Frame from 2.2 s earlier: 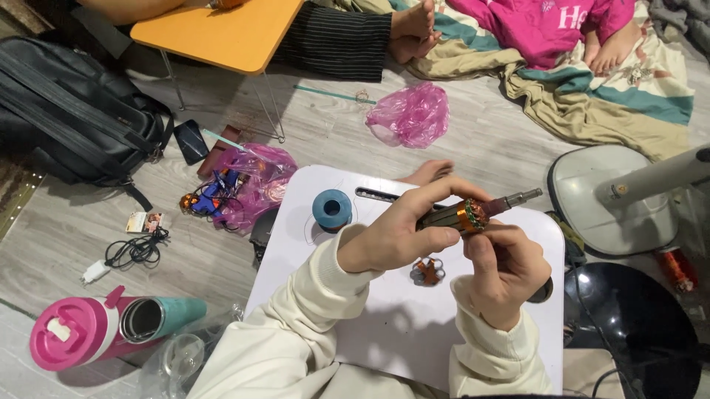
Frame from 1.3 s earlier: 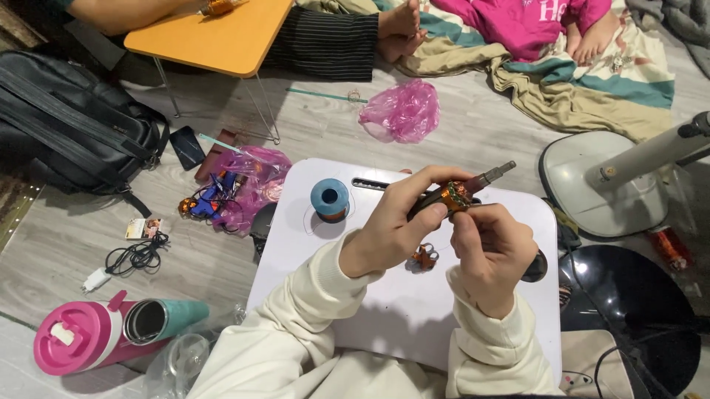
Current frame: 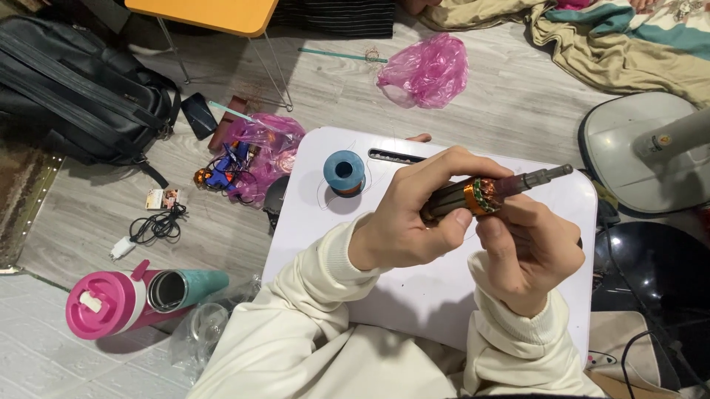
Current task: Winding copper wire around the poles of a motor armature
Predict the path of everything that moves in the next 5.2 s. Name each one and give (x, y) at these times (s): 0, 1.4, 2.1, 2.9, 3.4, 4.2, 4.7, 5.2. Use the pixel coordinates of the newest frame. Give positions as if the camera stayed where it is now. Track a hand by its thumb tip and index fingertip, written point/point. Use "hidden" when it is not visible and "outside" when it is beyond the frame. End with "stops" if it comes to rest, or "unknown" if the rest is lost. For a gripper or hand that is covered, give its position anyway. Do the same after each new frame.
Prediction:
small flower-shaped bobbin of copper wire: hidden (448, 249) (455, 281) stops
left hand: (462, 222)/(498, 177) (474, 211)/(505, 161) (467, 211)/(502, 175) (453, 219)/(494, 180) (458, 222)/(494, 177) (456, 219)/(494, 178) (455, 224)/(496, 184) (468, 213)/(509, 167)
right hand: (487, 222)/(489, 209) (498, 221)/(500, 220) (495, 226)/(496, 227) (480, 221)/(486, 209) (481, 219)/(485, 211) (476, 219)/(484, 213) (477, 224)/(486, 223) (488, 217)/(491, 221)

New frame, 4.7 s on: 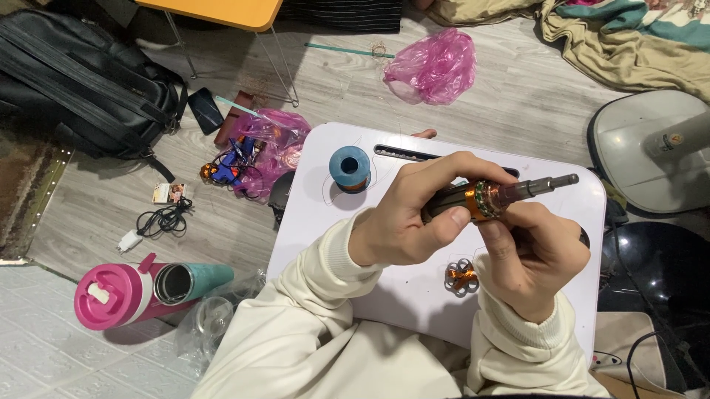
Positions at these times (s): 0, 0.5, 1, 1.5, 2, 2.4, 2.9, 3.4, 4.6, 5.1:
motor armature with copper windings and steel shaft: (487, 199) (497, 188) (481, 189) (482, 194) (487, 194) (485, 192) (483, 191) (490, 190) (487, 196) (497, 188)
left hand: (461, 221)/(503, 180) (474, 209)/(517, 162) (459, 212)/(499, 171) (459, 221)/(497, 177) (464, 220)/(497, 176) (463, 216)/(499, 174) (462, 211)/(499, 175) (482, 207)/(505, 164) (465, 220)/(489, 179) (479, 201)/(508, 150)

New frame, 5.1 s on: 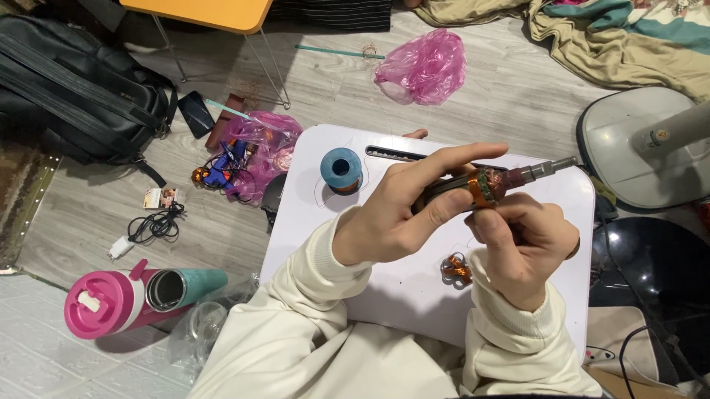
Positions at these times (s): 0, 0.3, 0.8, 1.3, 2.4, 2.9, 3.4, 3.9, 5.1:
motor armature with copper windings and steel shaft: (487, 185) (480, 195) (476, 186) (484, 188) (478, 186) (479, 190) (477, 197) (479, 206) (462, 167)
left hand: (470, 199)/(497, 148) (460, 214)/(492, 174) (461, 203)/(485, 170) (465, 187)/(499, 161) (469, 212)/(490, 173) (456, 207)/(490, 177) (452, 219)/(494, 178) (459, 233)/(493, 188) (446, 200)/(466, 142)
right hand: (483, 216)/(482, 225) (473, 223)/(477, 232) (483, 221)/(476, 227) (488, 219)/(481, 224) (485, 220)/(480, 228) (486, 215)/(482, 224) (484, 217)/(483, 214) (490, 223)/(488, 221) (506, 226)/(493, 234)

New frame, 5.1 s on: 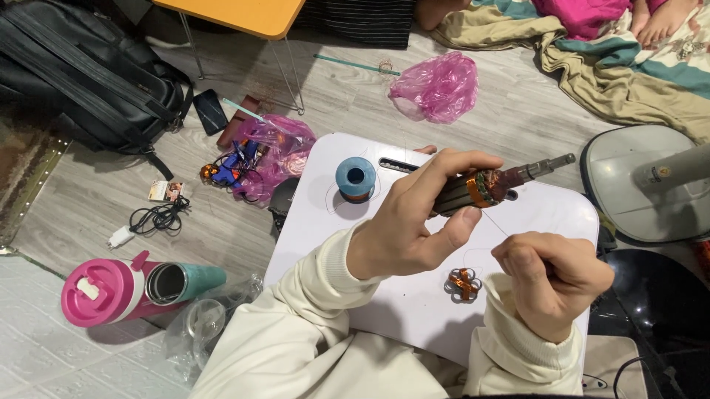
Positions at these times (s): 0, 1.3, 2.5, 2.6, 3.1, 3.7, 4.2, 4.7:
motor armature with copper windings and steel shaft: (487, 187) (477, 215) (486, 216) (486, 216) (485, 215) (488, 221) (491, 212) (499, 218)
left hand: (468, 218)/(493, 163) (455, 236)/(492, 198) (463, 241)/(500, 202) (464, 240)/(501, 201) (460, 241)/(505, 200) (466, 243)/(505, 208) (468, 228)/(506, 195) (475, 222)/(515, 203)
right hand: (520, 248)/(506, 255) (509, 239)/(499, 246) (514, 240)/(504, 249) (513, 241)/(503, 249) (512, 243)/(500, 250) (512, 247)/(501, 252) (515, 239)/(501, 246) (515, 238)/(504, 241)

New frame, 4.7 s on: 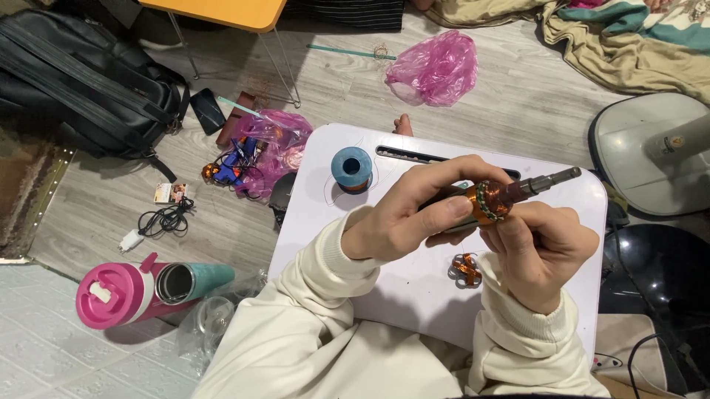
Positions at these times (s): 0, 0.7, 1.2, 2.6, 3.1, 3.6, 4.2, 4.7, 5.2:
motor armature with copper windings and steel shaft: (489, 202) (483, 193) (482, 197) (478, 201) (474, 195) (486, 188) (485, 197) (485, 192) (495, 183)
left hand: (461, 207)/(503, 185) (459, 214)/(499, 169) (459, 225)/(496, 179) (462, 232)/(488, 180) (461, 227)/(490, 175) (464, 210)/(509, 160) (470, 225)/(502, 175) (465, 219)/(501, 172) (480, 205)/(516, 153)
right hand: (508, 221)/(497, 225) (502, 212)/(489, 213) (500, 213)/(492, 223) (495, 215)/(488, 224) (488, 214)/(482, 217) (492, 209)/(487, 207) (495, 216)/(486, 217) (490, 214)/(485, 212) (501, 206)/(491, 205)

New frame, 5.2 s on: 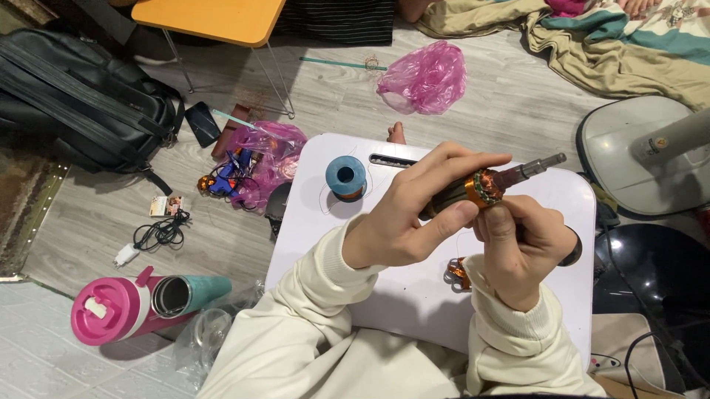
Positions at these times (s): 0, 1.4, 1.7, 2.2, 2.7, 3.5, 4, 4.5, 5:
motor armature with copper windings and steel shaft: (484, 187) (474, 192) (474, 193) (472, 196) (466, 199) (464, 194) (467, 188) (459, 188) (453, 195)
left hand: (469, 210)/(502, 159) (454, 212)/(490, 175) (461, 222)/(492, 176) (452, 220)/(492, 178) (451, 227)/(485, 180) (449, 218)/(479, 175) (456, 207)/(493, 154) (458, 208)/(492, 159) (452, 207)/(483, 168)
right hand: (491, 210)/(482, 209) (486, 217)/(476, 212) (486, 219)/(483, 210) (478, 217)/(482, 214) (477, 219)/(477, 216) (472, 211)/(477, 208) (476, 204)/(480, 203) (468, 201)/(470, 216) (466, 203)/(460, 221)

